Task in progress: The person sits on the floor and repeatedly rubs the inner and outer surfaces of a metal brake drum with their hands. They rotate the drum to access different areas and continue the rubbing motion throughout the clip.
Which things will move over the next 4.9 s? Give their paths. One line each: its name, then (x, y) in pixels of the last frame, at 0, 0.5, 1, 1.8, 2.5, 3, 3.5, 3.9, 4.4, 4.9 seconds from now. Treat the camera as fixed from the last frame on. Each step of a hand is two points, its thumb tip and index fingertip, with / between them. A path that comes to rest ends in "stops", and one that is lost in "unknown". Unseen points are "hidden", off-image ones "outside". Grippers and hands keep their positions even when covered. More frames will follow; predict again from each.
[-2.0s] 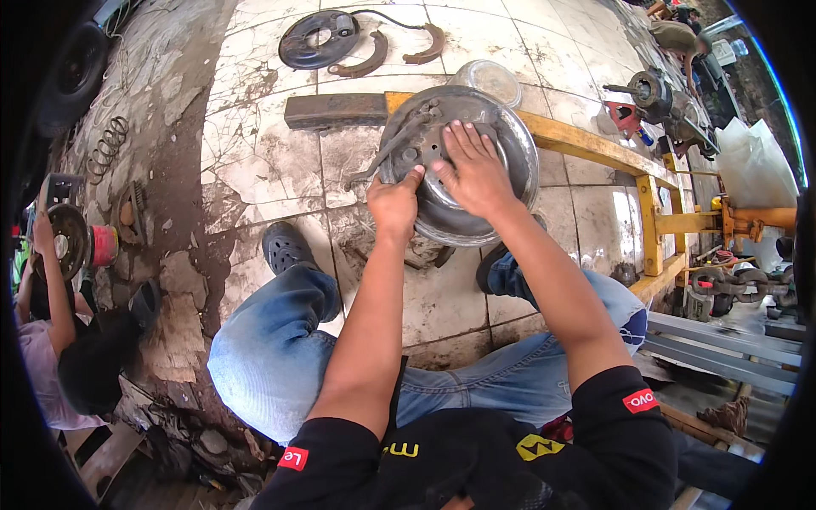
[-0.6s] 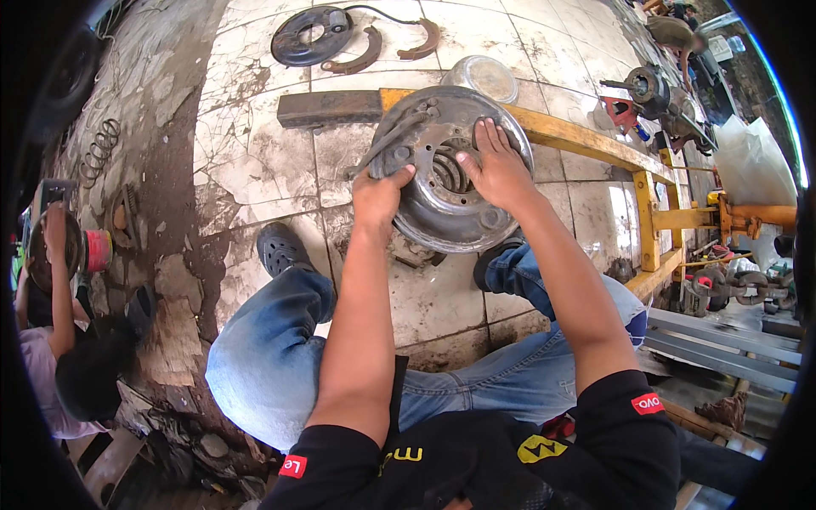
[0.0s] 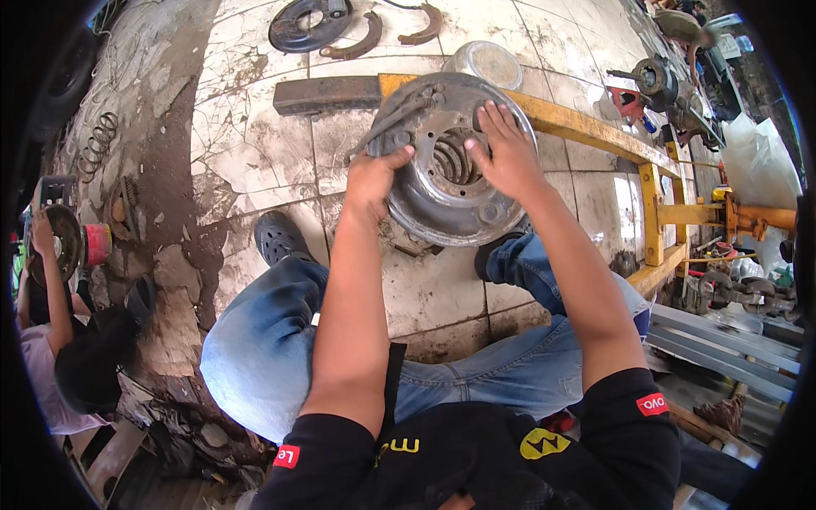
round metal brake backing plate with lever: (453, 158) (436, 166) (447, 159) (405, 202) (397, 195) (406, 199) (407, 198) (410, 199) (409, 196) (414, 192)
small dark piece of sandpaper: (481, 119) (457, 117) hidden hidden hidden hidden hidden hidden hidden hidden
left hand: (410, 145)/(399, 144) (384, 161)/(385, 160) (357, 160)/(386, 147) (301, 193)/(341, 177) (332, 167)/(296, 185) (389, 214)/(300, 188) (393, 212)/(305, 183) (395, 211)/(306, 183) (395, 210)/(305, 183) (396, 204)/(312, 180)
right hand: (467, 141)/(482, 108) (453, 139)/(457, 108) (541, 124)/(518, 127) (492, 159)/(455, 164) (437, 169)/(440, 149) (403, 184)/(424, 143) (402, 189)/(428, 143) (403, 182)/(434, 136) (403, 178)/(434, 133) (415, 172)/(439, 128)

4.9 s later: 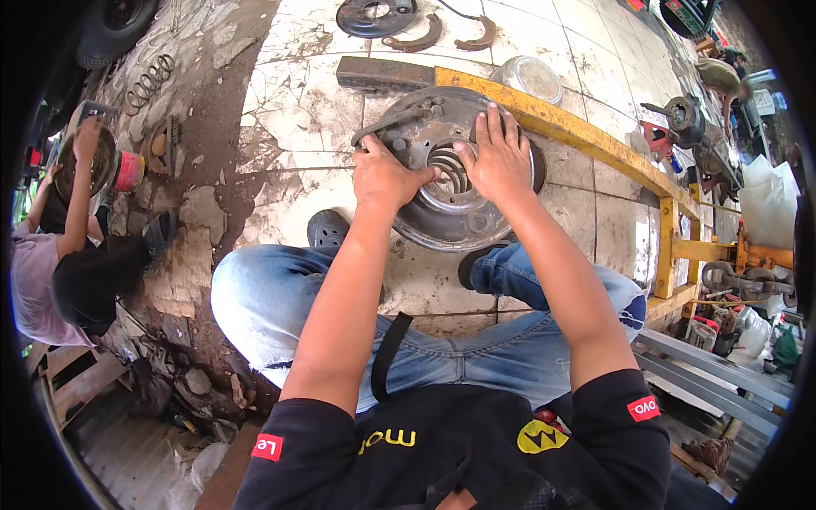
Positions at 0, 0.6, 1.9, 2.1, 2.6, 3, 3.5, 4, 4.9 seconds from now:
small dark piece of sandpaper: hidden (477, 136) (488, 155) (483, 130) (488, 142) (490, 140) stops
left hand: (434, 176)/(361, 142) (413, 138)/(388, 139) (410, 143)/(389, 139) (413, 140)/(391, 133) (411, 139)/(393, 134) (413, 140)/(395, 135) (415, 136)/(403, 132) (415, 136)/(416, 140) (420, 139)/(417, 143)
right hand: (455, 150)/(481, 118) (458, 167)/(478, 139) (463, 181)/(490, 151) (457, 157)/(483, 128) (472, 171)/(487, 145) (471, 173)/(489, 142) (469, 160)/(489, 129) (467, 152)/(489, 128) (466, 143)/(493, 127)

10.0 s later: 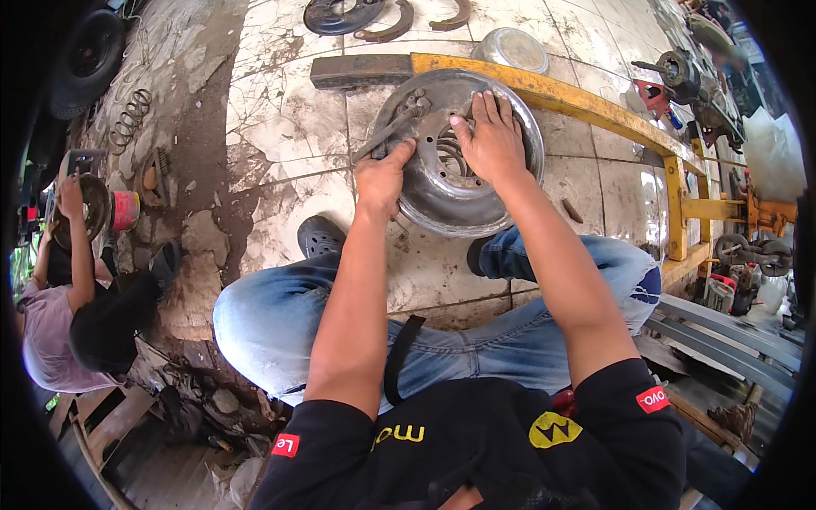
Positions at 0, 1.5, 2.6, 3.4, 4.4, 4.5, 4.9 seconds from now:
small dark piece of sandpaper: (477, 106) (486, 113) (482, 106) (485, 108) (483, 112) (484, 113) (496, 110)
right hand: (455, 124)/(480, 98) (467, 114)/(491, 105) (463, 106)/(480, 105) (464, 109)/(486, 106) (468, 116)/(484, 110) (470, 117)/(485, 110) (485, 102)/(490, 115)

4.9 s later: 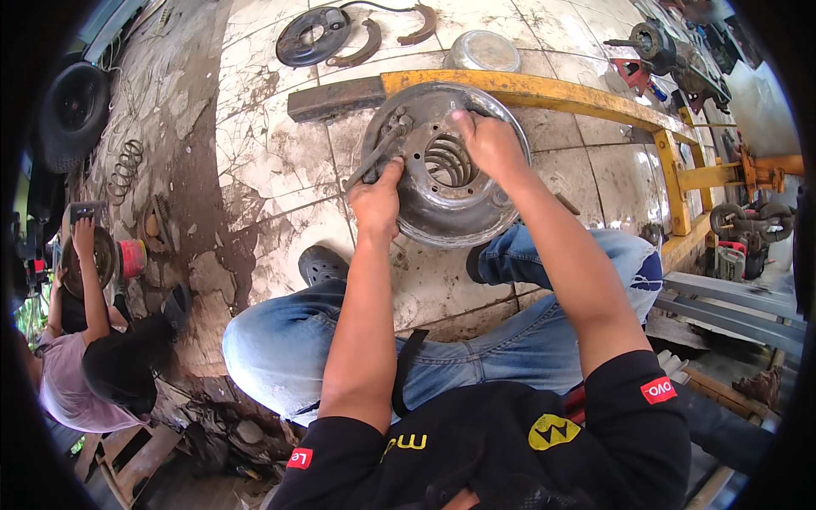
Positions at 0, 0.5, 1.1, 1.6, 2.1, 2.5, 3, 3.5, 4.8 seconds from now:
small dark piece of sandpaper: (471, 117) (470, 125) (467, 120) (463, 119) (468, 116) (457, 129) (464, 128) (471, 128) (472, 129)
right hand: (457, 112)/(466, 123) (453, 136)/(472, 114) (449, 121)/(466, 114) (445, 117)/(465, 122) (445, 118)/(462, 119) (432, 132)/(465, 118) (437, 137)/(468, 121) (442, 146)/(473, 118) (444, 142)/(476, 118)

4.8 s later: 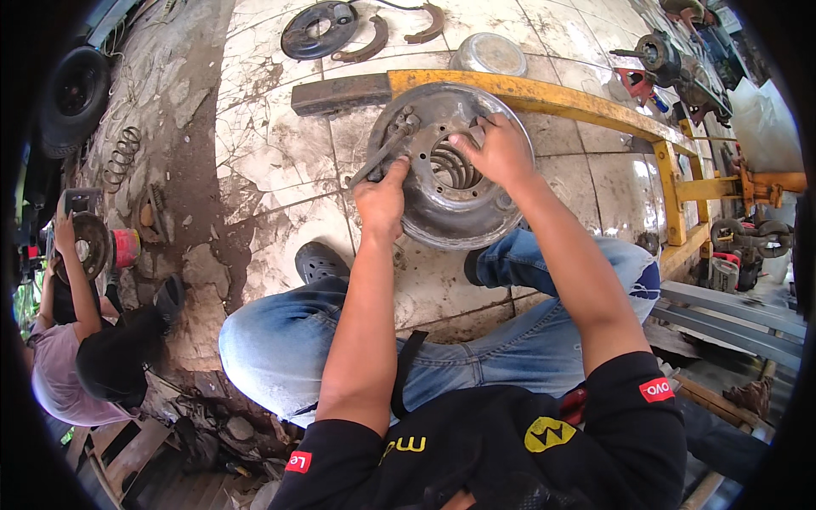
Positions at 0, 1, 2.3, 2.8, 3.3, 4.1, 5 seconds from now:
right hand: (448, 143)/(480, 120) (451, 137)/(477, 125) (454, 140)/(473, 117) (452, 133)/(473, 114) (450, 138)/(469, 116) stops

